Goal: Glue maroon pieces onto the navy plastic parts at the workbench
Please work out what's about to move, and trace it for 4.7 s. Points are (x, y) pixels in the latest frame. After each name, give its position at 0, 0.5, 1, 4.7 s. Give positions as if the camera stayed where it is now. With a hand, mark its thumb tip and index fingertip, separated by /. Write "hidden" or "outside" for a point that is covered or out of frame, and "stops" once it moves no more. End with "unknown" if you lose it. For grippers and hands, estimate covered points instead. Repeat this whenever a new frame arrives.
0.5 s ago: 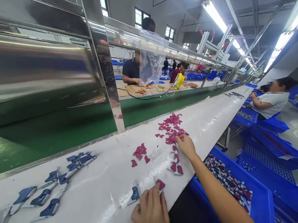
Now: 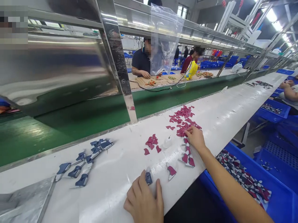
navy plastic part: (149, 178) (159, 188) (170, 195) (181, 199)
flat maroon piece: (186, 133) (183, 161) (176, 193) hidden
left hand: (151, 179)/(144, 172) (158, 192)/(157, 185) (169, 196)/(168, 189) unknown
right hand: (185, 130)/(187, 132) (180, 162)/(180, 165) (170, 184)/(173, 187) (180, 199)/(182, 210)

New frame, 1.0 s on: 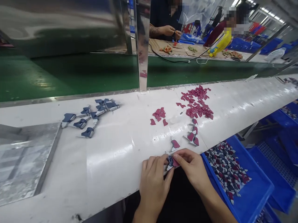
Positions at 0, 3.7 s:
navy plastic part: (169, 162) (180, 168)
right hand: (173, 154)/(173, 157) (181, 168)/(178, 175)

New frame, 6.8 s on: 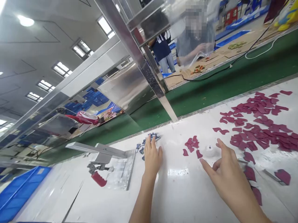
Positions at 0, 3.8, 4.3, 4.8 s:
clear glue bottle: (210, 152) hidden hidden (235, 193)

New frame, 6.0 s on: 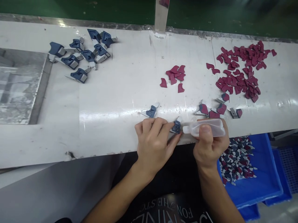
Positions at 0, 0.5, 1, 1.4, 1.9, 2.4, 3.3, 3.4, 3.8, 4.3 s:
clear glue bottle: (206, 129) (212, 126) (207, 123) (211, 125) (211, 127) (205, 125) (206, 122) (205, 122) (214, 125) (216, 124)
navy plastic part: (176, 127) (176, 127) (176, 127) (176, 126) (176, 126) (176, 126) (176, 126) (177, 126) (178, 122) (180, 111)
navy plastic part: (151, 111) (151, 111) (151, 111) (151, 111) (151, 111) (151, 111) (151, 111) (151, 111) (151, 111) (152, 120)
left hand: (178, 130)/(174, 126) (177, 129)/(174, 126) (176, 129)/(174, 125) (177, 129)/(174, 125) (177, 129)/(174, 126) (177, 129)/(174, 125) (176, 129)/(173, 125) (176, 129)/(173, 125) (179, 126)/(175, 122) (156, 123)/(153, 121)
right hand: (204, 122)/(199, 126) (207, 120)/(205, 125) (202, 118)/(201, 122) (207, 119)/(205, 123) (209, 120)/(203, 126) (202, 120)/(197, 124) (202, 116)/(200, 120) (201, 117)/(199, 121) (212, 119)/(206, 121) (215, 120)/(206, 121)

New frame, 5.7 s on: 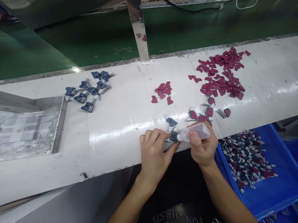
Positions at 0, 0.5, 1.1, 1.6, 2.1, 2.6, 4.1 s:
clear glue bottle: (195, 133) (201, 129) (197, 130) (204, 130) (202, 130) (205, 130) (129, 114)
right hand: (188, 130)/(189, 133) (194, 126)/(197, 132) (190, 127)/(192, 129) (199, 126)/(197, 129) (198, 126)/(196, 131) (202, 124)/(198, 129) (181, 93)/(177, 85)

